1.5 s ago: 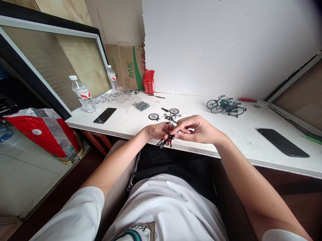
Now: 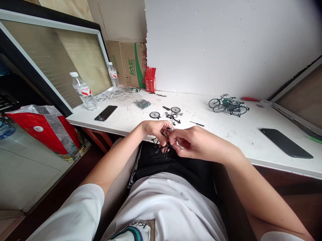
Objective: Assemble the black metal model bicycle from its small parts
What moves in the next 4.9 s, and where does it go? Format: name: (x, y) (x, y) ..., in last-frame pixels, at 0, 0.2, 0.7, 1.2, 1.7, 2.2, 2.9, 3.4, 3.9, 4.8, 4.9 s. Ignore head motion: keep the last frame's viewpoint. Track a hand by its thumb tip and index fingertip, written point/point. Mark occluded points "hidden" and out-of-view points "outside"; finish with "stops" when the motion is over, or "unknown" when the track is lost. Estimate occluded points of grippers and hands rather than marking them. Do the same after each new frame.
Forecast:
black model bicycle frame: (164, 145) (164, 145) (165, 144) (166, 145) (167, 145) (167, 144) (172, 133) (173, 126) (173, 123) (175, 120) (176, 119)
left hand: (164, 146)/(173, 144) (164, 146)/(172, 144) (168, 145)/(173, 141) (168, 147)/(173, 144) (169, 151)/(175, 147) (171, 147)/(175, 143) (181, 136)/(182, 132) (184, 127)/(182, 123) (182, 123)/(180, 120) (183, 120)/(180, 116) (184, 120)/(180, 115)
right hand: (181, 148)/(174, 148) (181, 148)/(174, 148) (177, 144)/(175, 142) (177, 148)/(174, 146) (177, 150)/(175, 150) (178, 146)/(174, 145) (193, 120)/(195, 119) (196, 122)/(197, 122) (200, 124)/(200, 125) (202, 100)/(198, 103) (202, 100)/(197, 103)

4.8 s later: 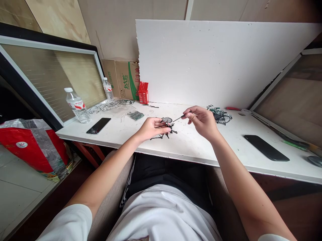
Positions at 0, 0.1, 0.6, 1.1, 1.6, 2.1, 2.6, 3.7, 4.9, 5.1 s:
small black screwdriver: (180, 118) (180, 117) (179, 117) (178, 119) (178, 119) (178, 119) (178, 119) (178, 120) (179, 125) (177, 124)
left hand: (172, 131)/(170, 126) (172, 130)/(170, 126) (169, 128)/(167, 124) (170, 130)/(169, 124) (171, 130)/(169, 124) (171, 130)/(168, 124) (171, 130)/(169, 124) (171, 131)/(170, 125) (173, 132)/(166, 131) (170, 130)/(163, 130)
right hand: (186, 112)/(184, 115) (186, 113)/(183, 115) (184, 114)/(183, 116) (182, 116)/(181, 117) (183, 116)/(181, 117) (182, 116)/(181, 118) (182, 117)/(181, 118) (182, 118)/(180, 119) (180, 117)/(189, 129) (179, 119)/(185, 128)

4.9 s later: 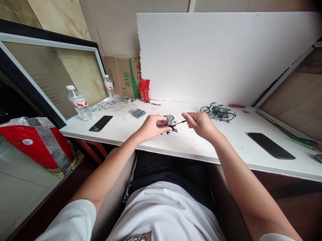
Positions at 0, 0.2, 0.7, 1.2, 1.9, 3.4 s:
black model bicycle frame: (167, 127) (165, 125) (163, 122) (164, 123) (163, 123) (162, 122)
small black screwdriver: (182, 122) (179, 121) (175, 121) stops
left hand: (176, 129)/(169, 128) (173, 127)/(166, 127) (161, 121)/(161, 124) (162, 123)/(162, 126) (161, 123)/(159, 126) (163, 125)/(160, 125)
right hand: (183, 114)/(192, 126) (182, 116)/(188, 125) (178, 122)/(182, 128) (178, 120)/(183, 128) (177, 122)/(175, 124) (177, 121)/(177, 122)

